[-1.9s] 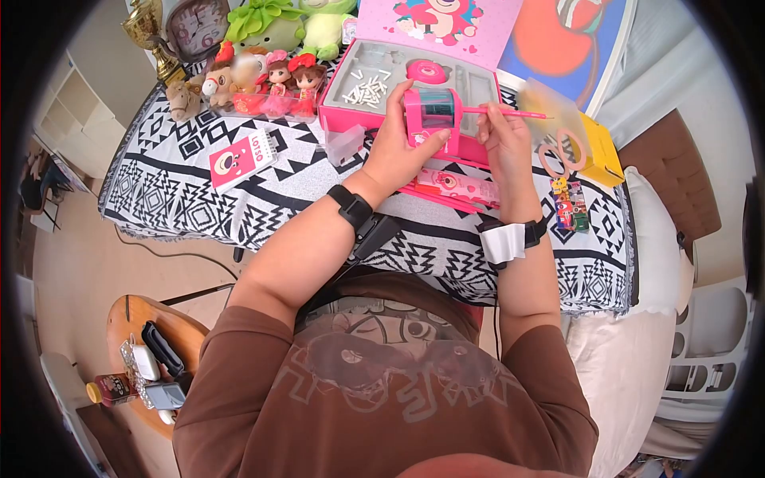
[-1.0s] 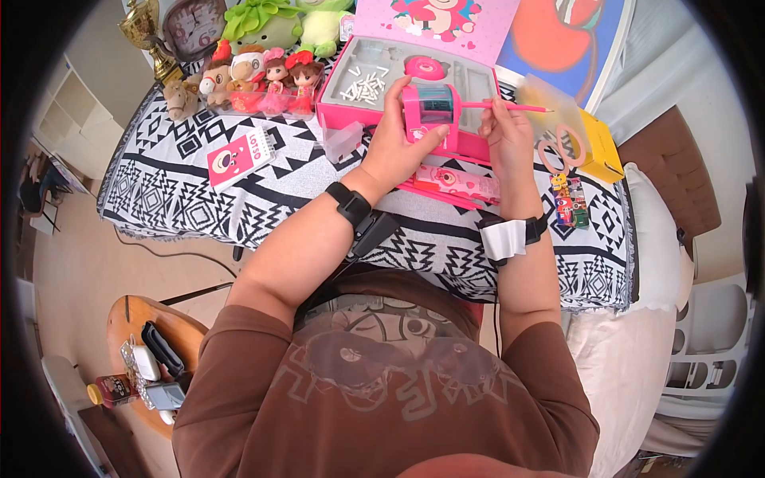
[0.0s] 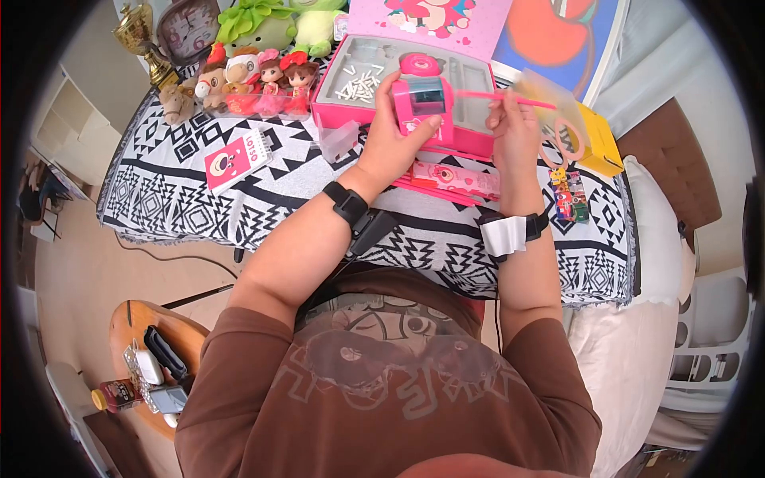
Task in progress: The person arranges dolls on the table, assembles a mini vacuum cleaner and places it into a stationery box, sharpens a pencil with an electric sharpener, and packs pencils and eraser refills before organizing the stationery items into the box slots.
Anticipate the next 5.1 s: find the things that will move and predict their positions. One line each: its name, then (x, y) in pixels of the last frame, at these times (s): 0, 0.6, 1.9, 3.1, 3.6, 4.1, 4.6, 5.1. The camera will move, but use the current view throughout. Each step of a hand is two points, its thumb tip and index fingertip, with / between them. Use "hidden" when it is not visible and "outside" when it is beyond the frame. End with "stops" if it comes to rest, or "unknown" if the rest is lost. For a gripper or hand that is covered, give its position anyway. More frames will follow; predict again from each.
pink electric pencil sharpener: (422, 108) hidden (424, 113) (434, 119) (426, 112) (429, 116) (432, 118) (447, 129)
pink pencil: (508, 98) (506, 99) (504, 102) (507, 108) (504, 99) (501, 99) (504, 106) (532, 101)
right hand: (508, 93)/(496, 95) (514, 93)/(499, 92) (497, 98)/(479, 94) (498, 93)/(486, 107) (497, 95)/(479, 88) (486, 96)/(473, 95) (489, 96)/(484, 108) (497, 101)/(487, 95)

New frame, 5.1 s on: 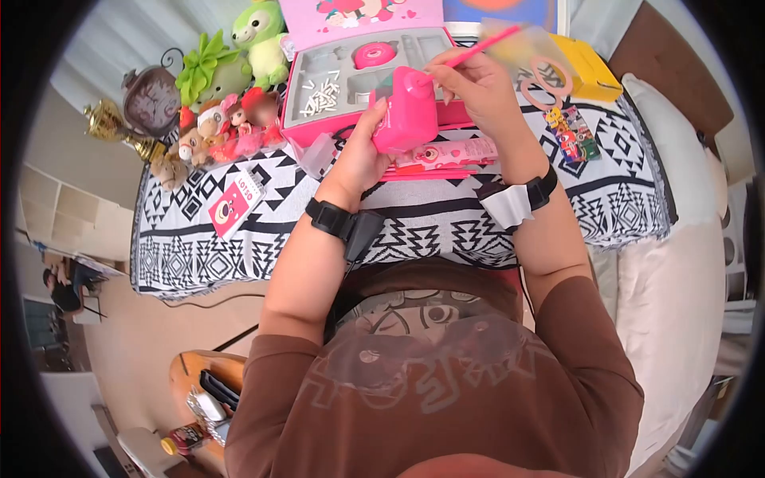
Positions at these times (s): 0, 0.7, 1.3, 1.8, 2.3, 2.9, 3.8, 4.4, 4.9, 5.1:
pink electric pencil sharpener: (406, 110) (405, 116) (411, 111) (400, 105) stops
pink pencil: (476, 49) (448, 32) (465, 28) (465, 46) (455, 52) (455, 58) (464, 65) (454, 53) (455, 59) (459, 61)
left hand: (378, 100)/(410, 102) (378, 99)/(428, 113) (380, 99)/(423, 106) (380, 95)/(396, 91) (411, 118)/(372, 89) (412, 122)/(369, 89) (416, 123)/(375, 90) (406, 114)/(370, 90) unknown
right hand: (437, 65)/(427, 62) (427, 77)/(418, 72) (427, 72)/(428, 70) (432, 65)/(424, 60) (430, 66)/(423, 66) (430, 66)/(435, 76) (434, 67)/(445, 77) (433, 64)/(420, 65) (433, 64)/(433, 76) (434, 65)/(438, 78)

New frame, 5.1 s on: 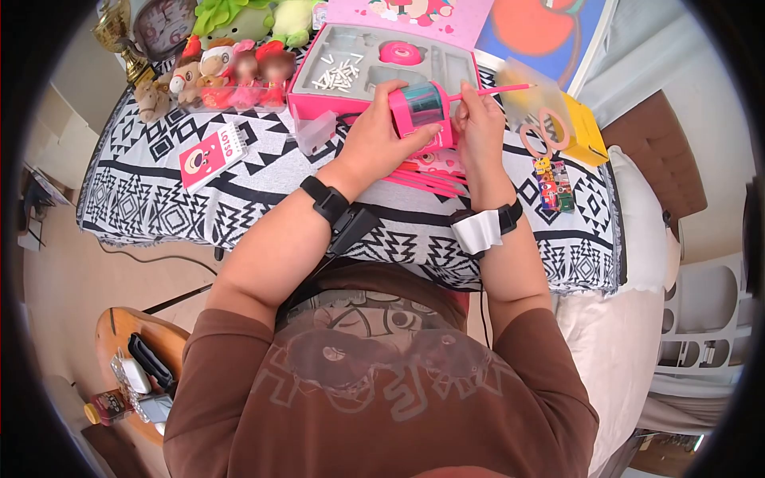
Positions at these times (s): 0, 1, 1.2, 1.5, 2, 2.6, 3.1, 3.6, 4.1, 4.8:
pink pencil: (491, 91) (487, 87) (490, 90) (496, 88) (508, 87) (497, 88) (494, 87) (497, 95) (495, 88) (491, 90)
right hand: (467, 86)/(466, 99) (464, 85)/(454, 90) (465, 84)/(462, 99) (471, 81)/(468, 98) (500, 79)/(490, 89) (484, 84)/(470, 83) (479, 85)/(467, 87) (475, 82)/(469, 94) (484, 84)/(469, 84) (470, 86)/(458, 90)

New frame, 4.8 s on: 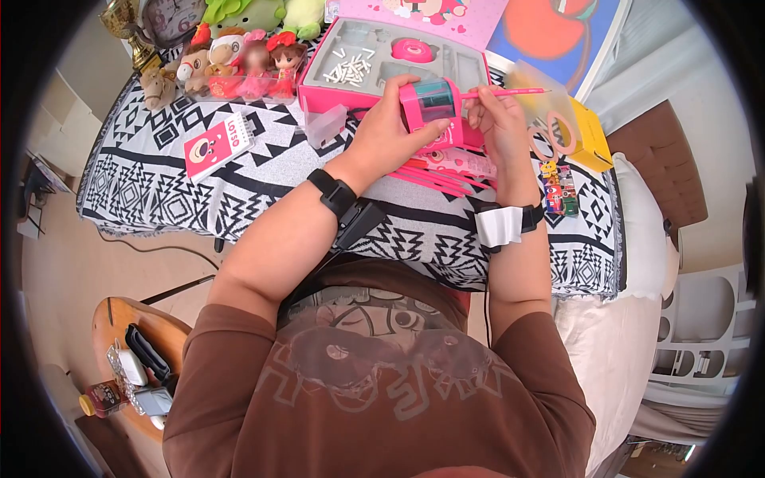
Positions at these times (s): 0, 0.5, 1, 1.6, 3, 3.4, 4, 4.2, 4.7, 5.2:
pink pencil: (504, 92) (508, 96) (507, 88) (508, 94) (526, 92) (527, 95) (524, 93) (523, 93) (509, 95) (507, 95)
right hand: (484, 87)/(471, 90) (481, 83)/(478, 98) (485, 87)/(470, 84) (484, 87)/(480, 93) (509, 86)/(494, 84) (500, 91)/(492, 86) (491, 90)/(481, 89) (491, 88)/(481, 88) (495, 83)/(480, 89) (487, 89)/(470, 85)

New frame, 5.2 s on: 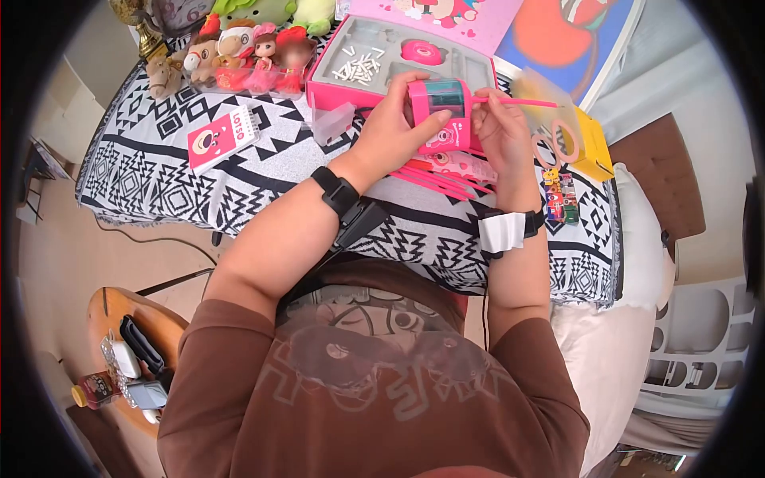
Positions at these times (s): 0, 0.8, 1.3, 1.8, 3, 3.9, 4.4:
pink pencil: (516, 102) (513, 103) (515, 105) (512, 101) (513, 103) (516, 99) (460, 31)
right hand: (497, 94)/(480, 90) (484, 97)/(480, 100) (489, 94)/(483, 97) (487, 93)/(476, 92) (487, 92)/(482, 102) (488, 92)/(482, 100) (469, 99)/(467, 76)

